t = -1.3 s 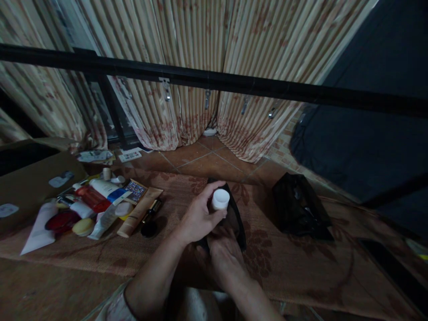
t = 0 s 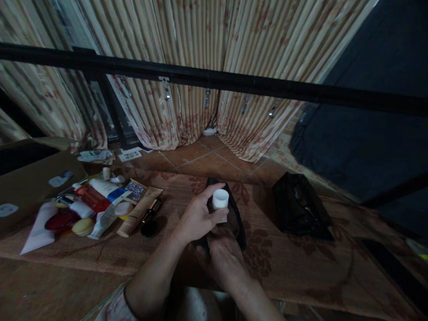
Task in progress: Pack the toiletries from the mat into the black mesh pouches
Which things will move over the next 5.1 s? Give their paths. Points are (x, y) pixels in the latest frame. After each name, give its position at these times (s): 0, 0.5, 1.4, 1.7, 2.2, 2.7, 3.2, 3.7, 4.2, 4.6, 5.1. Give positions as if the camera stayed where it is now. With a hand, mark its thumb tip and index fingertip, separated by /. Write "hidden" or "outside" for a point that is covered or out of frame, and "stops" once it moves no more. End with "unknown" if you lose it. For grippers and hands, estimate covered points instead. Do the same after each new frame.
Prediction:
cream tube with white cap: (220, 206) (216, 218) (208, 217) hidden hidden hidden hidden hidden hidden hidden hidden
small black and gold bottle: (152, 210) (152, 210) (152, 210) (152, 210) (161, 204) (170, 196) (197, 195) (208, 197) (223, 206) (224, 210) (225, 209)
black mesh pouch: (231, 220) (229, 219) (224, 214) (210, 221) (212, 222) (214, 219) (215, 217) (220, 219) (221, 226) stops
left hand: (225, 211)/(227, 187) (221, 204)/(223, 196) (206, 191)/(208, 181) (193, 193)/(194, 183) (160, 209)/(158, 204) (179, 200)/(181, 196) (198, 192)/(200, 177) (208, 197)/(207, 177) (225, 209)/(225, 185) (228, 215)/(228, 190) (228, 214)/(230, 191)
right hand: (204, 248)/(200, 235) (197, 249)/(198, 241) (196, 244)/(198, 233) (231, 224)/(228, 218) (237, 213)/(236, 208) (234, 211)/(233, 207) (229, 210)/(230, 204) (232, 209)/(231, 203) (234, 211)/(227, 207) (233, 213)/(228, 213) (235, 213)/(231, 215)

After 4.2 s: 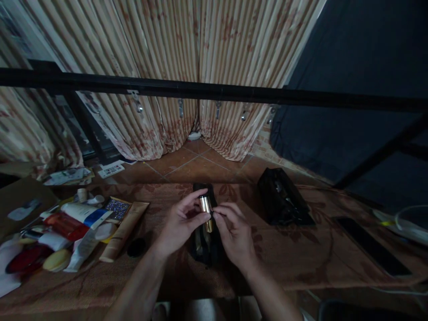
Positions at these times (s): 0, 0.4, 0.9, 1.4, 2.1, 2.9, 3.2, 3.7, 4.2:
small black and gold bottle: (207, 212) (208, 216) (209, 215) (209, 216) (202, 208) (206, 218) (208, 220) (207, 236) (205, 228)
left hand: (210, 215)/(208, 191) (214, 221)/(212, 195) (213, 220)/(213, 196) (209, 218)/(208, 196) (201, 209)/(199, 189) (212, 214)/(211, 198) (216, 219)/(215, 204) (215, 219)/(218, 215) (201, 206)/(206, 199)
right hand: (219, 216)/(211, 212) (219, 217)/(214, 218) (220, 217)/(216, 220) (225, 213)/(222, 217) (216, 284)/(205, 270) (224, 262)/(210, 240) (228, 215)/(226, 213) stops

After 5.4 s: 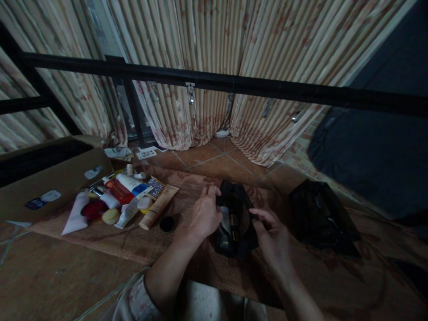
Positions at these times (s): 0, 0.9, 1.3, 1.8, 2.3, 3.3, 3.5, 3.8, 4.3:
large white tube with blue band: (133, 185) (133, 185) (133, 185) (125, 181) (138, 159) (214, 178) (213, 178) (207, 174) (206, 176)
left hand: (214, 209)/(223, 196) (192, 188)/(191, 180) (159, 188)/(145, 179) (142, 190)/(137, 180) (134, 169)/(131, 158) (195, 182)/(205, 177) (197, 184)/(210, 177) (191, 183)/(204, 173) (200, 192)/(208, 171)
right hand: (256, 220)/(251, 212) (249, 217)/(248, 214) stops

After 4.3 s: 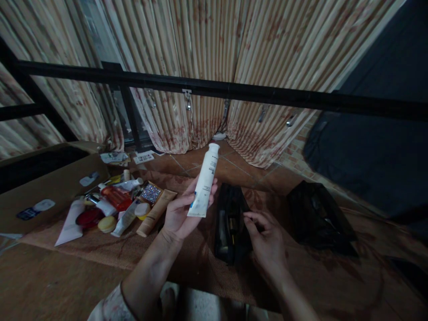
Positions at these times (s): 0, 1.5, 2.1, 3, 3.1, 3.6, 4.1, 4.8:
large white tube with blue band: (204, 182) (198, 210) (188, 221) stops
glittery square compact: (150, 193) (150, 193) (158, 191) (169, 188) (178, 202) (180, 207) stops
slim white tube with dark blue end: (125, 219) (125, 219) (125, 219) (125, 219) (125, 219) (125, 219) (121, 226) (154, 186)
left hand: (198, 198)/(205, 176) (202, 212)/(200, 204) (161, 194)/(152, 187) (163, 189)/(162, 185) (169, 195)/(170, 194) (172, 200)/(170, 199) (148, 197)/(147, 194) (151, 185)/(153, 183)

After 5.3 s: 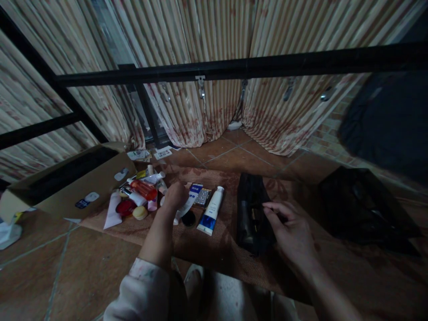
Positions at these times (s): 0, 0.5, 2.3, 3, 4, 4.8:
slim white tube with dark blue end: (188, 201) (191, 189) (189, 197) (189, 197) (187, 203) (186, 205)
left hand: (188, 189)/(189, 186) (215, 193)/(219, 192) (147, 224)/(145, 212) (194, 227)/(188, 210) (182, 222)/(179, 214) (182, 221)/(172, 214)
right hand: (268, 209)/(264, 206) (272, 208)/(266, 205) outside/(317, 317) outside/(305, 315) stops

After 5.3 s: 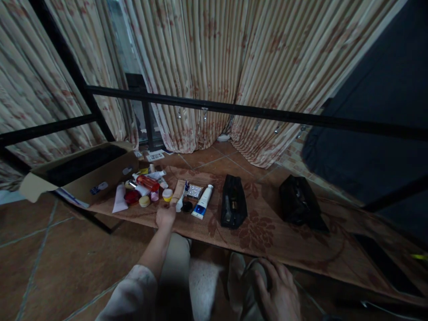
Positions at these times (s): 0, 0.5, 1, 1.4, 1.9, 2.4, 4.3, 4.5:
tan cosmetic tube: (177, 193) (177, 194) (212, 203) (222, 198) (229, 195) (232, 193) (233, 200) (233, 200)

